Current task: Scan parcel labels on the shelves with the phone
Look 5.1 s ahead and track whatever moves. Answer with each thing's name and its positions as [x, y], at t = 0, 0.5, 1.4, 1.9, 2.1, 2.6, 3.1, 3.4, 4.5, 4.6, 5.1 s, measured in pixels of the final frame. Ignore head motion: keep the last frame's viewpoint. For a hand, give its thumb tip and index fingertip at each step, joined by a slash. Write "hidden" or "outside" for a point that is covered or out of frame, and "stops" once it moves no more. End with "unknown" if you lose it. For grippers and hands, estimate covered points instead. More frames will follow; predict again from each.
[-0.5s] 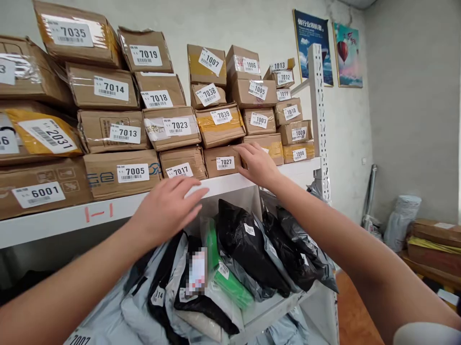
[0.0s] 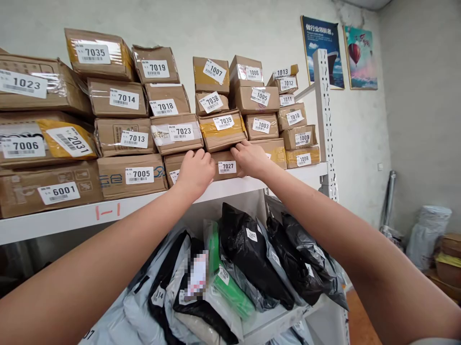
small brown box labeled 7027: [225, 165] [227, 164] [227, 163] [228, 165] [226, 164] [225, 164] [226, 164] [225, 165] [233, 163] [235, 164] [234, 171]
yellow-brown box labeled 1007: [211, 75] [211, 75] [211, 75] [211, 75] [211, 75] [211, 75] [211, 75] [211, 75] [211, 75] [211, 75] [219, 68]
left hand: [213, 174]/[210, 165] [215, 166]/[217, 165] [229, 175]/[217, 164] [222, 175]/[214, 161] [227, 178]/[218, 165] [223, 182]/[213, 170] [219, 160]/[217, 135] [213, 148]/[212, 118] [226, 177]/[229, 150] [227, 177]/[230, 149] [224, 188]/[232, 148]
right hand: [241, 174]/[236, 156] [244, 172]/[237, 156] [248, 167]/[246, 166] [238, 172]/[242, 159] [235, 176]/[241, 155] [227, 166]/[242, 150] [235, 180]/[233, 148] [237, 180]/[232, 150] [240, 143]/[222, 108] [238, 143]/[220, 111] [236, 141]/[228, 102]

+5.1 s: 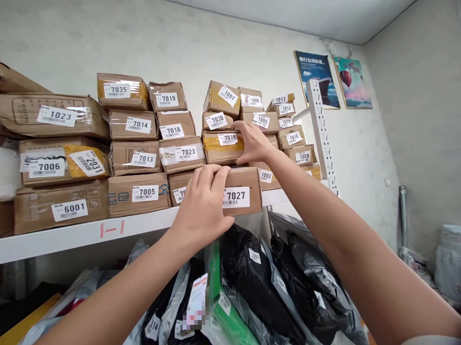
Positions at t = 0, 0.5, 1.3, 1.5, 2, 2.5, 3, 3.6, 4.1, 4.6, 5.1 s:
small brown box labeled 7027: [234, 191] [267, 290] [176, 279] stops
yellow-taped box labeled 7039: [223, 146] [224, 150] [223, 154] [224, 152] [224, 156] [224, 160] [224, 160] [226, 168] [227, 170] [226, 181] [227, 181]
small crumpled box labeled 7038: [218, 121] [219, 124] [219, 125] [220, 125] [221, 127] [220, 134] [227, 138] [223, 141] [224, 143] [223, 154] [223, 156]
yellow-brown box labeled 1007: [222, 99] [222, 102] [223, 104] [224, 103] [222, 107] [226, 112] [231, 109] [226, 112] [223, 111] [226, 128] [224, 128]
left hand: [224, 209]/[232, 171] [232, 329]/[260, 273] [154, 309]/[175, 274] [191, 267]/[202, 245] [220, 199]/[213, 192] [217, 199]/[211, 190] [238, 131]/[229, 101] [229, 127]/[219, 101] [227, 132]/[218, 100] [230, 132]/[217, 123] [228, 139]/[213, 116]
right hand: [237, 161]/[230, 127] [235, 166]/[225, 133] [234, 169]/[225, 136] [232, 170]/[226, 136] [233, 173]/[225, 140] [235, 177]/[224, 147] [237, 176]/[226, 148] [240, 184]/[228, 157] [242, 183]/[230, 157] [241, 193]/[228, 167] [230, 199]/[233, 165]

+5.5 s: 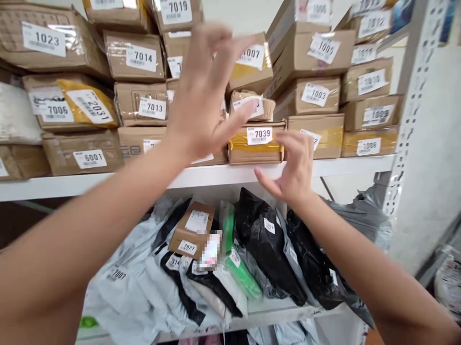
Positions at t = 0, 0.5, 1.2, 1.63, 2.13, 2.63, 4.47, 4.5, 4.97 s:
small brown box labeled 7027: [192, 230] [194, 226] [178, 224] [189, 225] [206, 233] stops
smartphone: [210, 251] [209, 251] [213, 238] [225, 242] [268, 301] outside outside outside outside
left hand: [240, 126]/[238, 75] [201, 245]/[183, 226] [182, 258]/[156, 250] [191, 256]/[166, 245] [225, 313]/[235, 289] [251, 341]/[266, 333] unknown
right hand: [252, 176]/[265, 146] [210, 256]/[213, 239] [198, 269]/[212, 235] [214, 273]/[227, 245] [244, 336]/[266, 298] [277, 313]/[287, 312] outside/[291, 336] outside/[292, 336] [306, 344]/[300, 334]

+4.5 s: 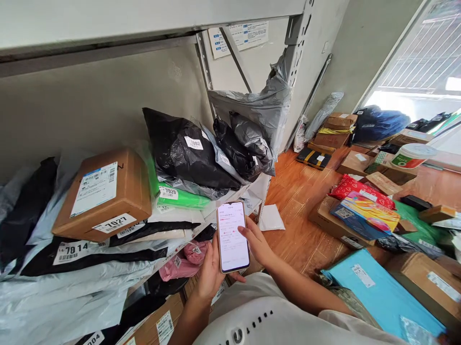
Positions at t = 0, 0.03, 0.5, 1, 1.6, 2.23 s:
right hand: [238, 227]/[232, 219] [238, 225]/[233, 219] [242, 217]/[238, 213] [240, 228]/[231, 223] [236, 223]/[234, 219] [235, 225]/[235, 210]

